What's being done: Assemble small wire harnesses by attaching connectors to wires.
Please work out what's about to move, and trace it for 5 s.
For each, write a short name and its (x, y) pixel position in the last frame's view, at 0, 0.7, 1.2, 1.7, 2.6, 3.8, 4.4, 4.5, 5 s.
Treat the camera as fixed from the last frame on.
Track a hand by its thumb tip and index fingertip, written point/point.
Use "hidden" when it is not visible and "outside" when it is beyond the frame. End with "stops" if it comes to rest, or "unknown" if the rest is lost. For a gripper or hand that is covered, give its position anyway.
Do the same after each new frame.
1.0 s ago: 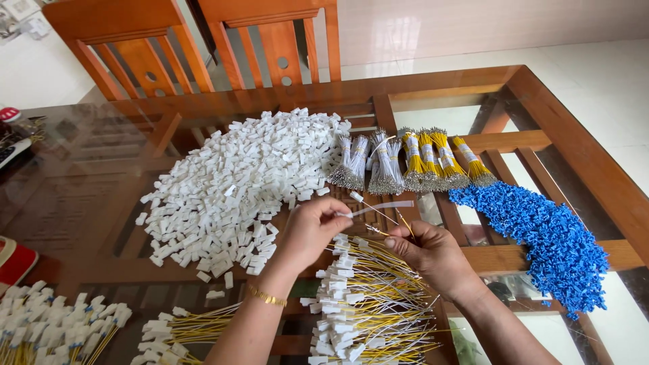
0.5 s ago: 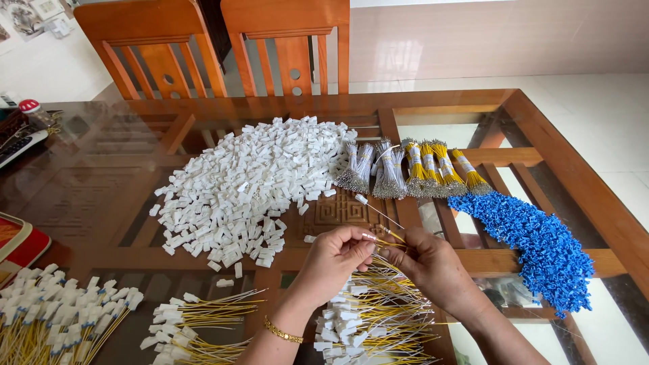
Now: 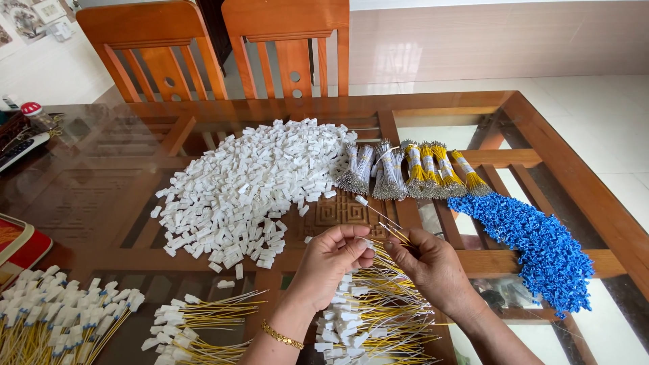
small bunch of yellow wires: (402, 238) (396, 237) (391, 240) (462, 196) (407, 232) (401, 298) (448, 227) (431, 228) (395, 247)
white wire with white connector: (379, 213) (379, 213) (379, 213) (379, 213) (368, 239) (377, 303) hidden hidden hidden
yellow and white wires with white connector: (309, 240) (309, 240) (309, 240) (309, 240) (309, 240) (309, 240) (333, 241) (334, 237) (353, 185)
left hand: (363, 245)/(369, 232) (366, 246)/(366, 238) (371, 250)/(371, 243) (360, 230)/(365, 225) (368, 247)/(373, 233) (372, 310)/(377, 301) (320, 245)/(322, 232) (320, 242)/(320, 237) (322, 208)/(328, 198)
right hand: (389, 250)/(389, 250) (389, 249)/(396, 260) (389, 253)/(395, 258) (449, 193)/(440, 192) (396, 240)/(405, 245) (391, 305)/(395, 306) (440, 236)/(437, 235) (425, 238)/(428, 243) (392, 256)/(400, 255)

